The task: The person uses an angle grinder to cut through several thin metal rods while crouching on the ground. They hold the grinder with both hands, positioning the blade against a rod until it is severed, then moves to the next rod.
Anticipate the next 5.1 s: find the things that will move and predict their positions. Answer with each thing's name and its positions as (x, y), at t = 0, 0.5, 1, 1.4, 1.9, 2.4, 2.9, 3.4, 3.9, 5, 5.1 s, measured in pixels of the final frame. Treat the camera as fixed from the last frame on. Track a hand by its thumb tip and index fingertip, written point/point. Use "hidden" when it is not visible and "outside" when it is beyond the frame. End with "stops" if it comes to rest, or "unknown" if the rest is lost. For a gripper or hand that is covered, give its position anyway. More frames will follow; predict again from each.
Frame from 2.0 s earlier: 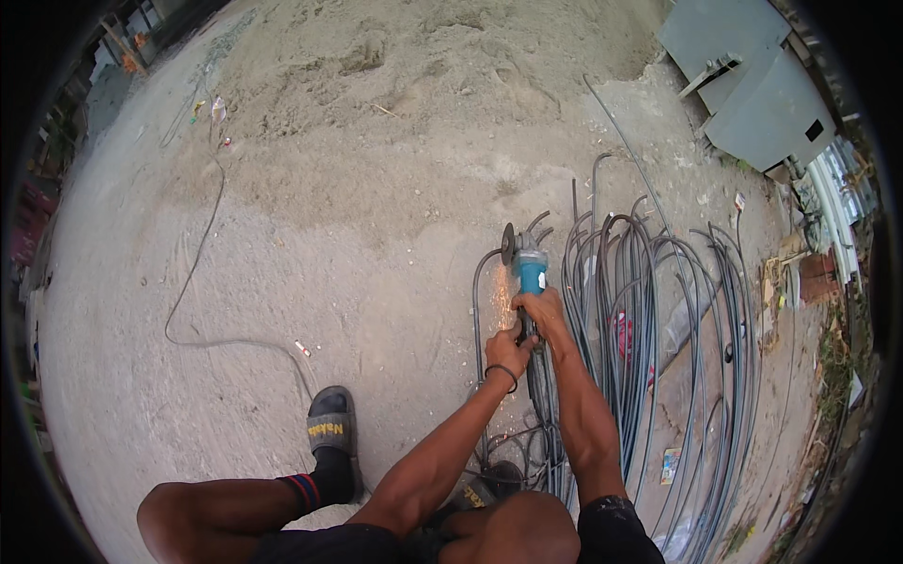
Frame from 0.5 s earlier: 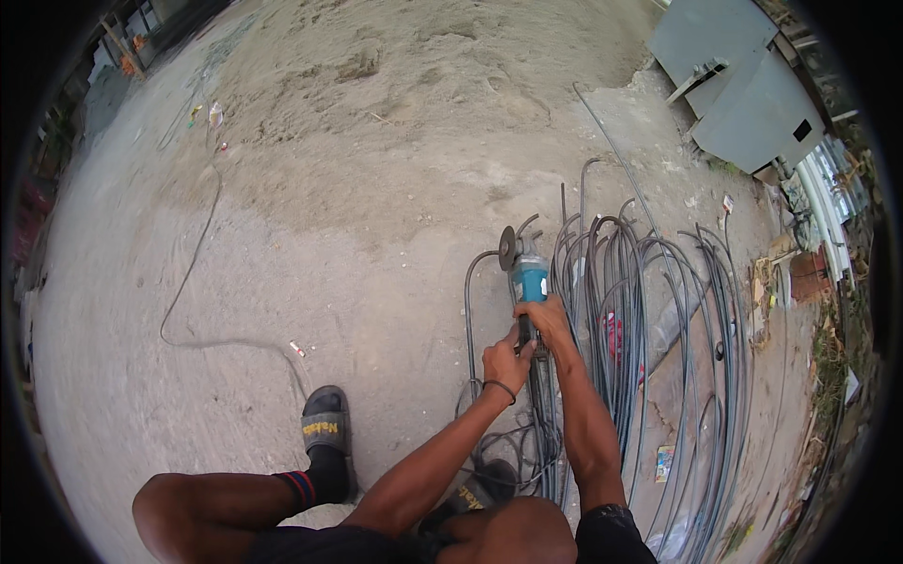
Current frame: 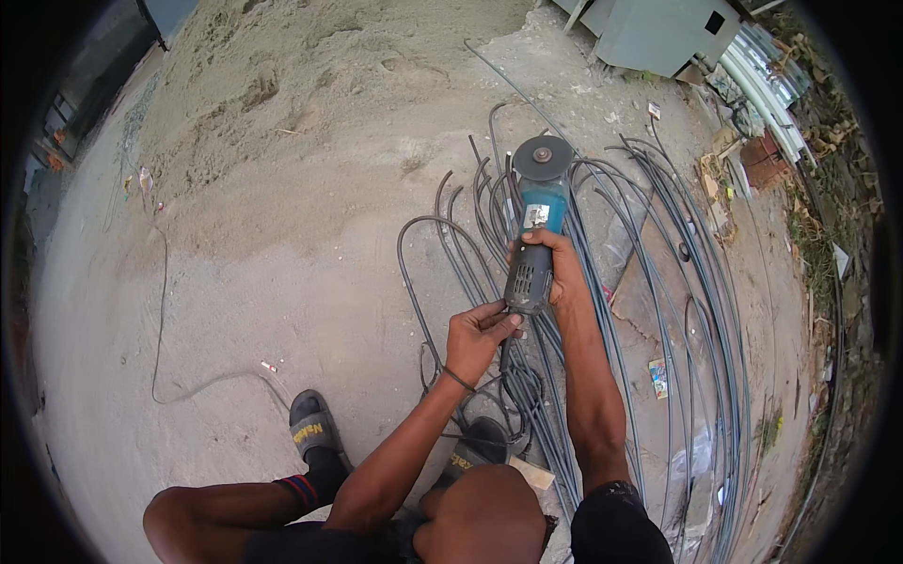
teal angle grinder: (539, 223) (576, 245) (604, 248) (538, 252) (482, 271) (364, 205) (277, 251) (253, 284) (249, 304) (259, 315) (259, 315)
black grinder power cord: (494, 395) (494, 395) (494, 395) (494, 395) (494, 395) (494, 395) (480, 376) (489, 395) (498, 395) (408, 339) (369, 281)
left hand: (517, 319)/(513, 304) (561, 340)/(535, 298) (558, 350)/(555, 292) (516, 364)/(530, 293) (491, 409)/(497, 390) (402, 363)/(415, 333) (318, 304)/(312, 304) (287, 312)/(287, 318) (273, 309)/(275, 315) (342, 333)/(317, 288) (380, 347)/(360, 274)
right hand: (528, 236)/(520, 239) (570, 256)/(559, 257) (578, 277)/(588, 257) (533, 260)/(530, 259) (529, 302)/(513, 283) (439, 250)/(429, 255) (420, 353)/(436, 346) (483, 358)/(493, 349) (555, 410)/(560, 405) (409, 363)/(416, 360) (373, 324)/(383, 314)

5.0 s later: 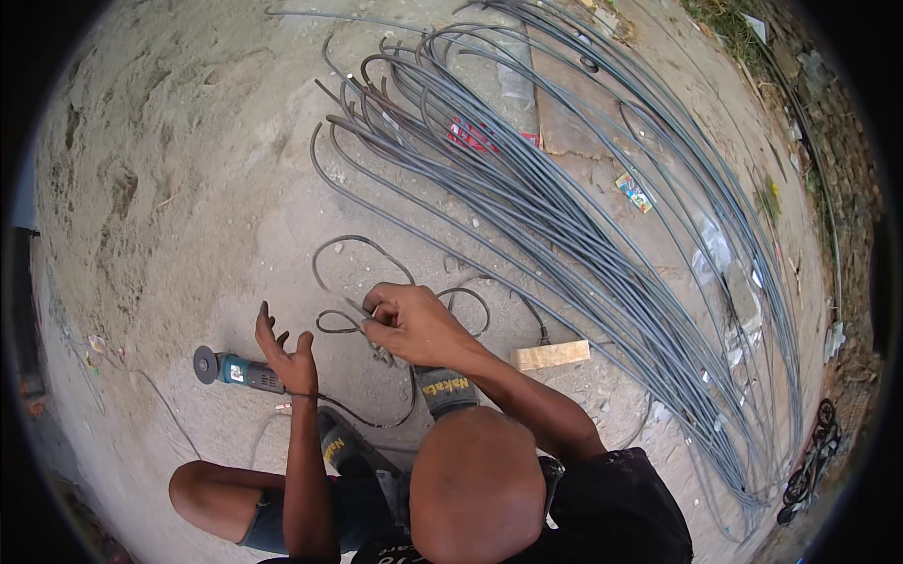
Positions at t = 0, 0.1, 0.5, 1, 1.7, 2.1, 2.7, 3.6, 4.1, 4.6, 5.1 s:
black grinder power cord: (370, 299) (297, 275) (250, 314) (99, 289) (173, 282) (164, 285) (171, 289) (182, 290) (283, 313) (292, 318) (292, 318)
cream power strip: (550, 355) (550, 355) (550, 355) (550, 355) (550, 355) (553, 356) (553, 363) (253, 287) (268, 312) stops
hooked metal rod: hidden hidden hidden hidden hidden hidden hidden hidden (452, 177) (405, 224) (409, 222)
left hand: (308, 337)/(261, 315) (336, 331)/(274, 279) (174, 294)/(192, 272) (26, 280)/(31, 254) (108, 238)/(118, 226) (97, 245)/(106, 231) (103, 260)/(106, 236) (137, 261)/(140, 255) (277, 305)/(274, 270) (382, 218)/(388, 236) (364, 194)/(367, 213)
right hand: (370, 327)/(377, 319) (307, 319)/(312, 301) (453, 316)/(462, 282) (580, 358)/(570, 339) (582, 389)/(600, 366) (575, 362)/(588, 334) (576, 386)/(588, 373) (291, 311)/(289, 279) (493, 214)/(507, 192) (465, 271)/(460, 252) (453, 275)/(457, 260)

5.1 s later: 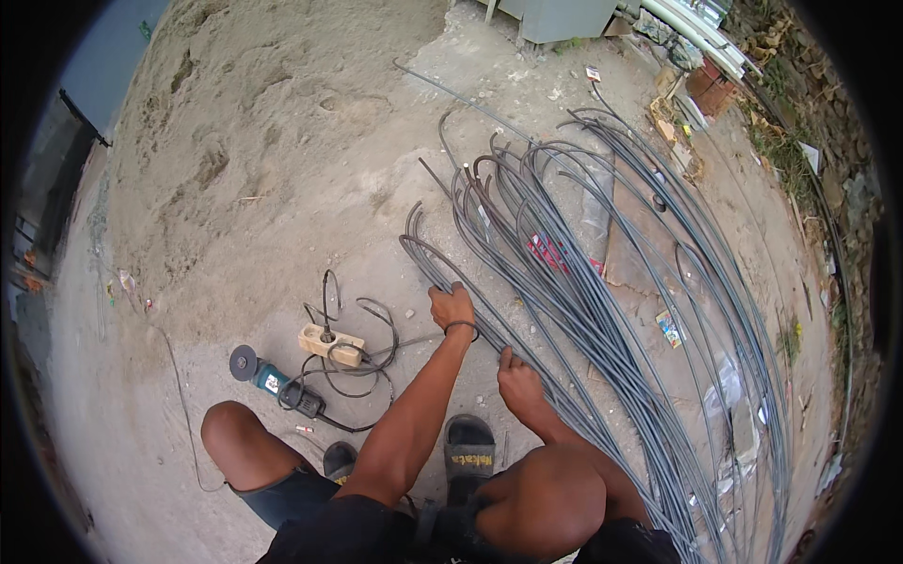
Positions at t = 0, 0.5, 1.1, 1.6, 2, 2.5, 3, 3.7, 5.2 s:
hooked metal rod: (480, 313) (450, 341) (495, 288) (546, 263) hidden hidden hidden hidden hidden
left hand: (449, 277)/(445, 292) (415, 287)/(423, 309) (464, 242)/(462, 259) (535, 222)/(509, 231) (456, 277)/(457, 279) (427, 315)/(427, 311) (424, 320)/(428, 314) (268, 262)/(273, 199) (282, 320)/(287, 287)
right hand: (504, 369)/(511, 356) (479, 373)/(490, 379) (519, 329)/(520, 314) (572, 300)/(568, 281) (502, 343)/(504, 336) (518, 324)/(524, 315) (569, 365)/(583, 349) (522, 500)/(523, 496) (531, 458)/(534, 453)

